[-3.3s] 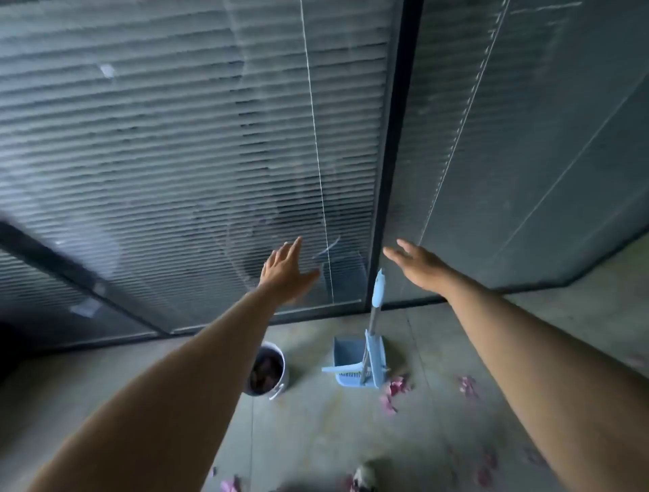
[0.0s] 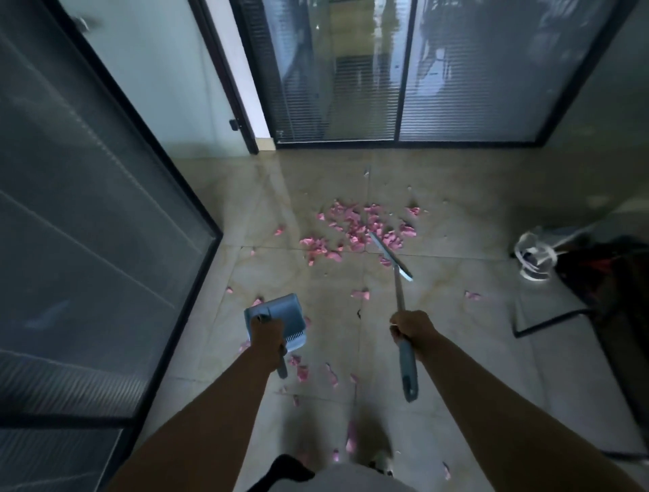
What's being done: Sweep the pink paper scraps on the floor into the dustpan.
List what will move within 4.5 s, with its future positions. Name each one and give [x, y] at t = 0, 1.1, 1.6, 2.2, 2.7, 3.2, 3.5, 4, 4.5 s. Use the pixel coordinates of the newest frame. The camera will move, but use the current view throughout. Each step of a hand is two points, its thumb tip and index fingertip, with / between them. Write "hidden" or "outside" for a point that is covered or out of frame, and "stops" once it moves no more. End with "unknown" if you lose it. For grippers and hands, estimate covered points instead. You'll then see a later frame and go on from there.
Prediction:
light blue broom with metal handle: [399, 289] [453, 162] [473, 129] [436, 122] [405, 116] [405, 92] [402, 85] [413, 104] [427, 134]
light blue long-handled dustpan: [276, 322] [371, 159] [404, 105] [373, 99] [357, 97] [364, 89] [370, 82] [379, 88] [379, 121]
left hand: [277, 327]/[278, 323] [368, 165]/[371, 165] [392, 122]/[395, 116] [366, 116]/[364, 115] [360, 111]/[356, 111] [356, 107]/[352, 107] [363, 106]/[359, 105] [370, 115]/[370, 110] [377, 140]/[373, 140]
right hand: [391, 329]/[391, 327] [456, 193]/[455, 188] [475, 147]/[474, 147] [439, 130]/[437, 134] [420, 125]/[422, 122] [414, 101]/[418, 107] [417, 96]/[420, 96] [439, 105]/[440, 111] [454, 133]/[457, 138]

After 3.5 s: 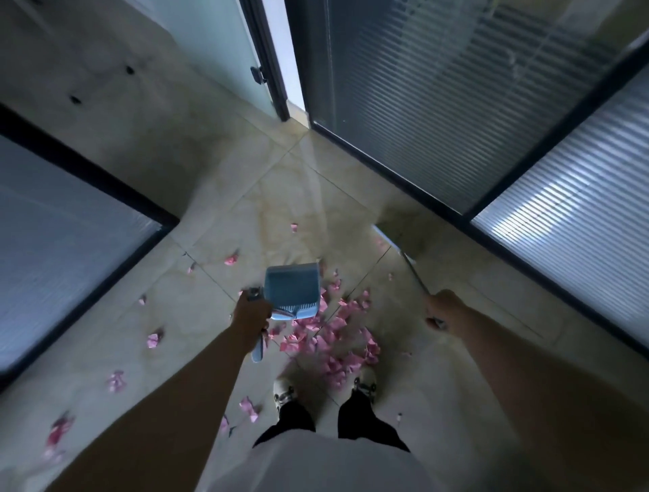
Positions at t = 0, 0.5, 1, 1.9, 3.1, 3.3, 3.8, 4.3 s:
light blue broom with metal handle: [414, 272] [406, 323] [358, 432] outside outside outside outside outside
light blue long-handled dustpan: [292, 291] [288, 327] [240, 398] outside outside outside outside outside
heap of pink paper scraps: [338, 342] [338, 342] [338, 342] [338, 342] outside outside outside outside
left hand: [269, 312]/[268, 303] [256, 354]/[258, 346] [221, 425]/[226, 408] outside outside outside outside outside
right hand: [429, 308]/[429, 319] [439, 378]/[442, 375] outside outside outside outside outside outside

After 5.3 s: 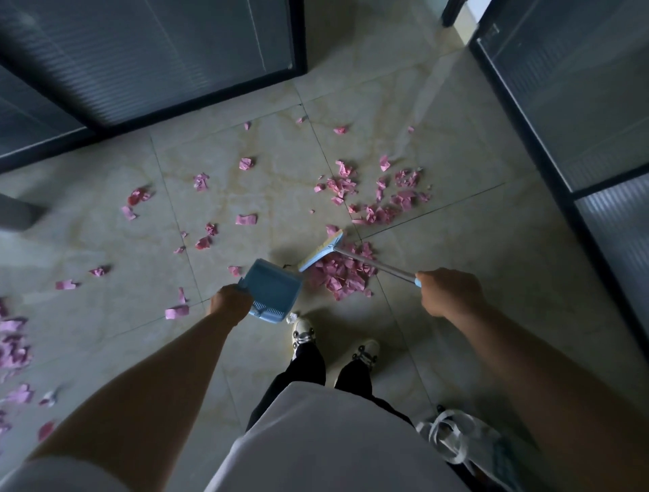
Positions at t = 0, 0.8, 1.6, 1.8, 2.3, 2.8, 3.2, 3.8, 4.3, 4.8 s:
light blue broom with metal handle: [365, 261] [399, 276] [410, 302] [401, 303] [363, 300] [357, 301] [399, 310] [348, 321] [337, 310] [334, 270]
light blue long-handled dustpan: [270, 291] [289, 268] [283, 275] [279, 281] [300, 278] [313, 277] [302, 277] [300, 288] [302, 289] [280, 283]
heap of pink paper scraps: [344, 271] [350, 265] [342, 270] [342, 270] [335, 271] [320, 273] [309, 272] [304, 285] [297, 284] [278, 279]
left hand: [244, 297]/[247, 297] [255, 264]/[253, 270] [242, 251]/[232, 260] [253, 261]/[243, 269] [282, 265]/[274, 264] [289, 270]/[283, 267] [275, 277]/[268, 279] [273, 282]/[269, 282] [276, 283]/[270, 283] [248, 285]/[247, 288]
right hand: [430, 287]/[423, 278] [447, 337]/[451, 323] [424, 363]/[421, 365] [407, 358]/[403, 355] [380, 368]/[379, 361] [397, 370]/[398, 344] [419, 378]/[419, 366] [352, 371]/[352, 371] [365, 368]/[360, 364] [359, 319]/[356, 324]

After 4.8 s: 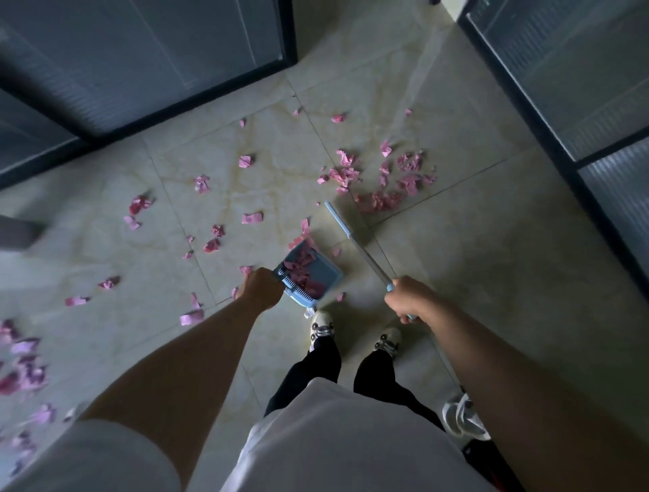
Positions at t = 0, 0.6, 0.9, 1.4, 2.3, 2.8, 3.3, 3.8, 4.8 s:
light blue broom with metal handle: [365, 255] [364, 275] [397, 320] [413, 328] [250, 351] [301, 408] [276, 473] [180, 394] [306, 344]
light blue long-handled dustpan: [307, 275] [275, 316] [280, 327] [267, 306] [231, 307] [224, 315] [199, 343] [179, 331] [218, 310]
heap of pink paper scraps: [302, 272] [269, 310] [272, 318] [266, 297] [240, 300] [234, 306] [212, 327] [191, 321] [227, 307]
left hand: [276, 279]/[274, 283] [235, 320]/[231, 326] [243, 324]/[238, 328] [228, 302]/[223, 303] [204, 307]/[205, 304] [192, 313]/[188, 313] [174, 321]/[177, 320] [166, 323]/[178, 314] [190, 315]/[190, 313]
right hand: [398, 302]/[394, 308] [416, 314]/[406, 296] [460, 347]/[455, 341] [439, 394]/[438, 402] [254, 430]/[262, 416] outside/[288, 483] outside [147, 454]/[133, 459] [299, 398]/[290, 406]

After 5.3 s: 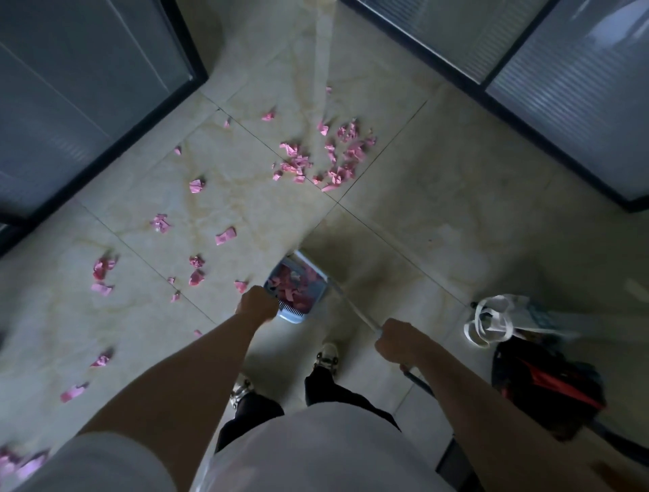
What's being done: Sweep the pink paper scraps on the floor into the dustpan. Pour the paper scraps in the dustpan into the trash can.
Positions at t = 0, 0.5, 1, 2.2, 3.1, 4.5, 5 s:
light blue broom with metal handle: [343, 295] [335, 283] [217, 296] outside outside outside outside
light blue long-handled dustpan: [295, 288] [277, 301] [145, 348] outside outside outside outside
heap of pink paper scraps: [294, 287] [293, 286] [240, 281] outside outside outside outside
left hand: [271, 301]/[264, 298] [246, 304]/[247, 305] [104, 365]/[104, 367] outside outside outside outside
right hand: [382, 344]/[384, 341] [387, 325]/[387, 324] [268, 332]/[274, 347] outside outside outside outside

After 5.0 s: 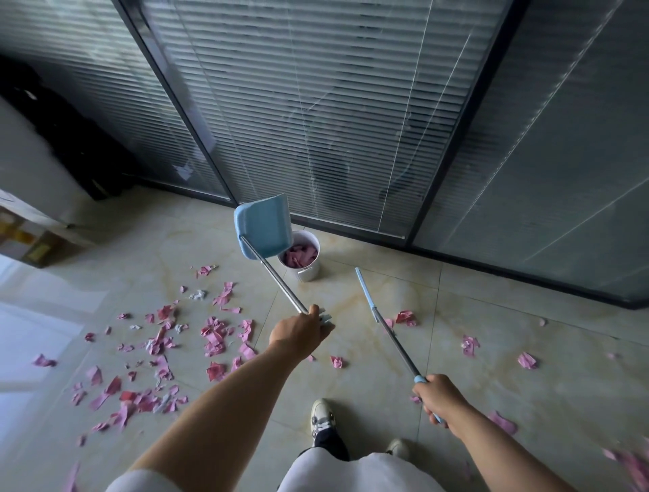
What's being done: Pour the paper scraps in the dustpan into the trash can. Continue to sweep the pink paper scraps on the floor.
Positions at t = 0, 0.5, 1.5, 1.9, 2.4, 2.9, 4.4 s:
light blue broom with metal handle: [389, 331] [377, 342] [193, 340] [146, 303] [51, 292] outside outside
light blue long-handled dustpan: [264, 228] [238, 270] [20, 430] outside outside outside outside
scattered pink and white paper scraps: [162, 355] [162, 355] [162, 355] [162, 355] [162, 355] [162, 355] [118, 382]
left hand: [331, 323]/[315, 310] [300, 289]/[288, 292] [49, 424]/[47, 425] outside outside outside outside
right hand: [423, 391]/[418, 397] [420, 402]/[415, 402] [231, 363]/[230, 370] [173, 324]/[176, 329] [87, 299]/[92, 302] outside outside

